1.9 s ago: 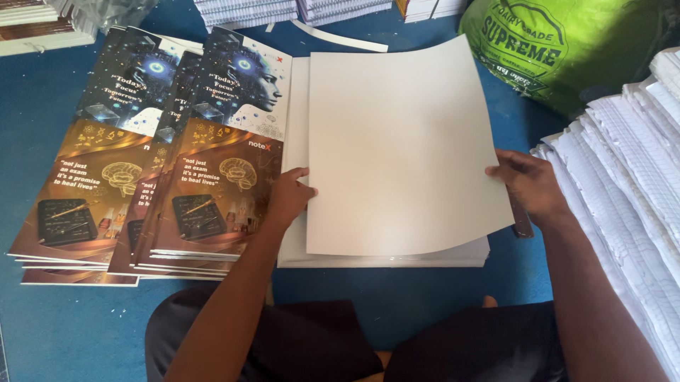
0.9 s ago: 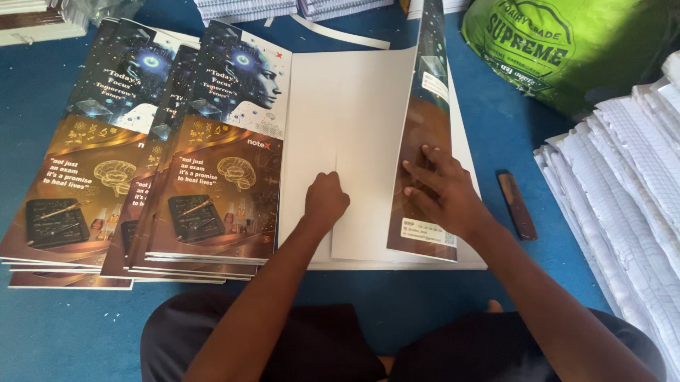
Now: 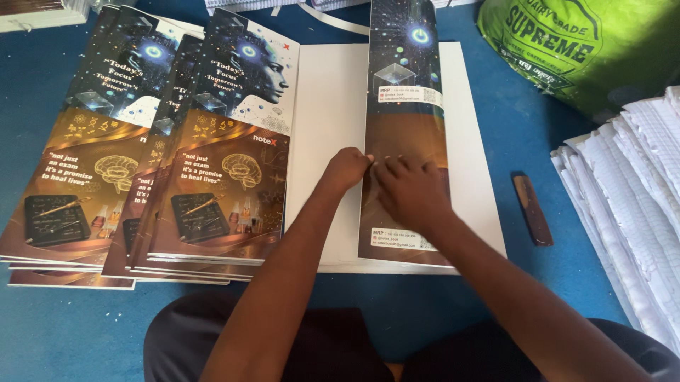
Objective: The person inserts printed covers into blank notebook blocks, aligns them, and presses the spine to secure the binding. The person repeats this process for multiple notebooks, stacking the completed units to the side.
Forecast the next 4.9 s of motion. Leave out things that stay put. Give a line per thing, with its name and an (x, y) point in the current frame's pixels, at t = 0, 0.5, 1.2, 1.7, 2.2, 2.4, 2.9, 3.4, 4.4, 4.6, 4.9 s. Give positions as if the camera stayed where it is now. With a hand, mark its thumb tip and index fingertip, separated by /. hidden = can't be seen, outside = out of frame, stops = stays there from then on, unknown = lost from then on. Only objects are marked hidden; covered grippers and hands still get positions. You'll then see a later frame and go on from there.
printed notebook cover sheet: (407, 133) (402, 134) (396, 140) (393, 140) (392, 143) (392, 143) (392, 143) (392, 141) (397, 139) stops
left hand: (372, 156)/(361, 168) (368, 156)/(357, 169) (361, 167)/(341, 163) (356, 168)/(340, 160) (355, 167)/(342, 162) (351, 166)/(341, 161) (355, 159)/(355, 155) (384, 179)/(367, 152) (378, 175)/(382, 139) stops
right hand: (383, 196)/(382, 167) (410, 127)/(425, 97) (393, 143)/(412, 109) (390, 146)/(407, 112) (388, 147)/(406, 113) (387, 148)/(407, 114) (387, 150)/(406, 118) (386, 151)/(404, 124) (442, 146)/(447, 124) (496, 167)/(509, 149) (525, 193)/(549, 197)

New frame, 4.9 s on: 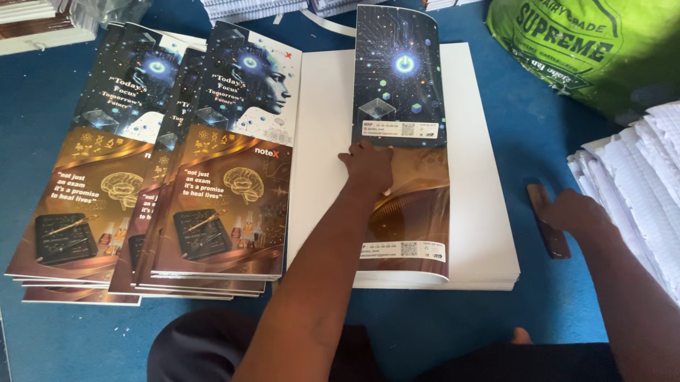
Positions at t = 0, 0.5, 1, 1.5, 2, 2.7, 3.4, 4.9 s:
dark wooden creasing stick: (548, 221) (522, 176) (423, 167) (421, 147) (421, 91) (425, 31) (413, 15) (426, 144)
right hand: (539, 204)/(565, 208) (526, 185)/(535, 175) (452, 179)/(440, 156) (454, 172)/(447, 148) (453, 130)/(451, 106) (456, 80)/(458, 59) (445, 64)/(446, 42) (450, 175)/(441, 152)

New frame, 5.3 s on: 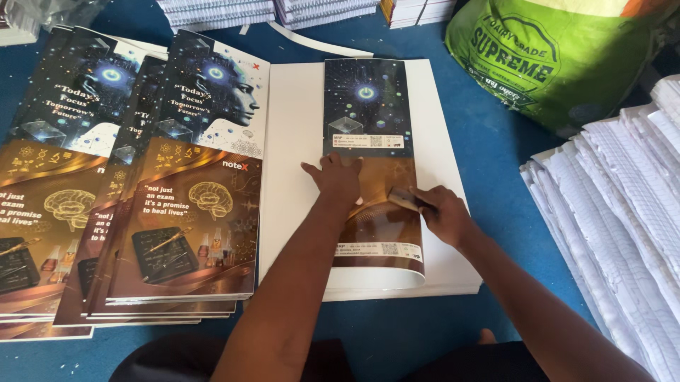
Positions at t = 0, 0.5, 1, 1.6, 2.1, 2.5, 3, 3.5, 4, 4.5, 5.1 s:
printed notebook cover sheet: (372, 162) (371, 150) (369, 143) (371, 142) (369, 143) (368, 144) (367, 148) (364, 156) (363, 162) (357, 160) (332, 128)
dark wooden creasing stick: (409, 202) (410, 182) (408, 166) (412, 198) (414, 242) (418, 255) (486, 207) (502, 210) (523, 264) stops
left hand: (358, 202)/(359, 160) (360, 194)/(358, 149) (361, 184)/(354, 144) (362, 180)/(352, 146) (360, 180)/(352, 145) (359, 182)/(350, 146) (357, 186)/(350, 150) (355, 195)/(340, 151) (370, 205)/(361, 199) (408, 201)/(384, 182) (351, 171)/(353, 141)
right hand: (423, 210)/(411, 188) (424, 195)/(418, 172) (425, 180)/(418, 158) (427, 209)/(415, 186) (428, 251)/(410, 230) (431, 262)/(409, 245) (482, 215)/(488, 195) (485, 212)/(492, 193) (421, 224)/(420, 220) (424, 245)/(396, 208) (412, 251)/(406, 223)

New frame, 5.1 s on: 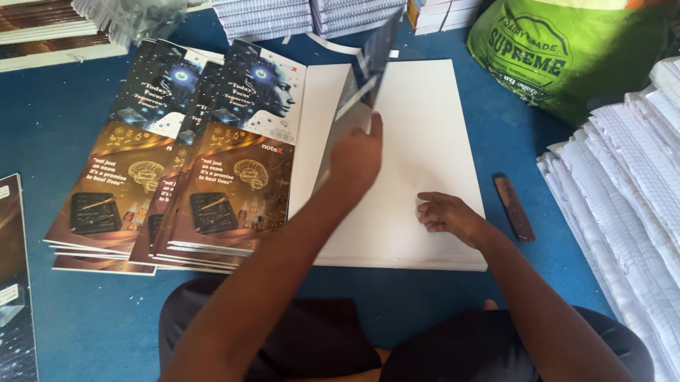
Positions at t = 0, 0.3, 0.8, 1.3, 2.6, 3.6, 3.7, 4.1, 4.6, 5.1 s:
printed notebook cover sheet: (356, 111) (329, 107) (245, 132) stops
printed notebook cover sheet: (402, 161) (402, 161) (402, 161) (402, 161) (379, 152) (395, 153) (398, 153) (400, 153) (405, 151) (392, 136)
left hand: (369, 142)/(371, 118) (318, 139)/(318, 119) (223, 156)/(218, 132) (218, 158)/(210, 143) (301, 202)/(291, 189) (319, 187)/(317, 171) (323, 186)/(320, 170) (337, 185)/(330, 167) (343, 184)/(340, 169) (343, 187)/(344, 175)
right hand: (421, 214)/(420, 196) (423, 215)/(422, 200) (420, 215)/(421, 202) (435, 207)/(436, 195) (468, 191)/(482, 189) (488, 161)/(484, 155) (483, 156)/(480, 150) (465, 151)/(481, 127) (425, 172)/(419, 140) (382, 186)/(382, 156)

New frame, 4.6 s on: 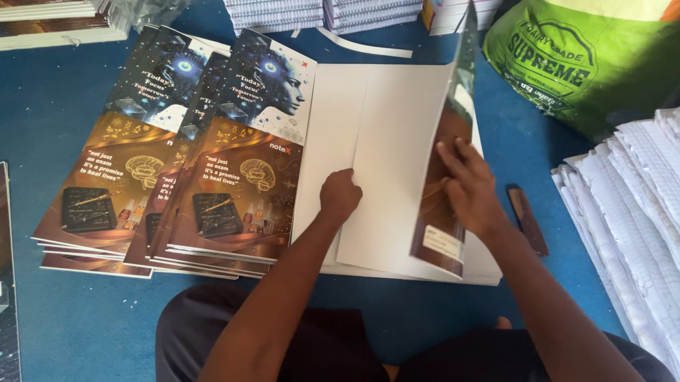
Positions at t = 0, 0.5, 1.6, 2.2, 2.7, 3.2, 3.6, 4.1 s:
printed notebook cover sheet: (430, 159) (420, 144) (405, 148) (403, 153) (400, 152) (399, 153) (396, 157) (403, 152)
left hand: (353, 187)/(350, 171) (354, 191)/(355, 177) (371, 176)/(351, 166) (364, 177)/(344, 165) (360, 172)/(347, 165) (357, 172)/(349, 164) (369, 173)/(367, 168) (389, 196)/(376, 163)
right hand: (447, 181)/(441, 146) (398, 192)/(399, 161) (408, 155)/(426, 127) (402, 161)/(418, 133) (399, 165)/(414, 133) (397, 166)/(412, 136) (396, 166)/(412, 140) (396, 169)/(415, 146)

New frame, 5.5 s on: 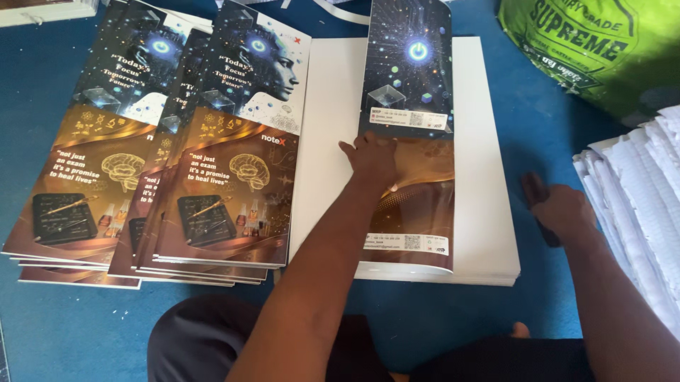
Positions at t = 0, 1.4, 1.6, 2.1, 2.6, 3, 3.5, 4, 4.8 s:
printed notebook cover sheet: (409, 143) (408, 139) (407, 139) (407, 135) (404, 130) (402, 130) (407, 133) (406, 135) (405, 129)
dark wooden creasing stick: (540, 206) (453, 119) (454, 104) (454, 68) (449, 40) (442, 40) (443, 80) (445, 127) (445, 136)
left hand: (392, 190)/(392, 140) (393, 188)/(393, 138) (394, 187)/(393, 137) (394, 187)/(395, 137) (393, 182)/(393, 133) (391, 183)/(390, 134) (395, 182)/(396, 134) (393, 185)/(393, 136) (396, 176)/(393, 128)
right hand: (529, 208)/(543, 194) (462, 136)/(457, 109) (463, 119)/(459, 93) (464, 86)/(461, 62) (456, 56)/(457, 32) (450, 56)/(447, 32) (452, 98)/(447, 72) (450, 144)/(446, 115) (456, 150)/(446, 123)

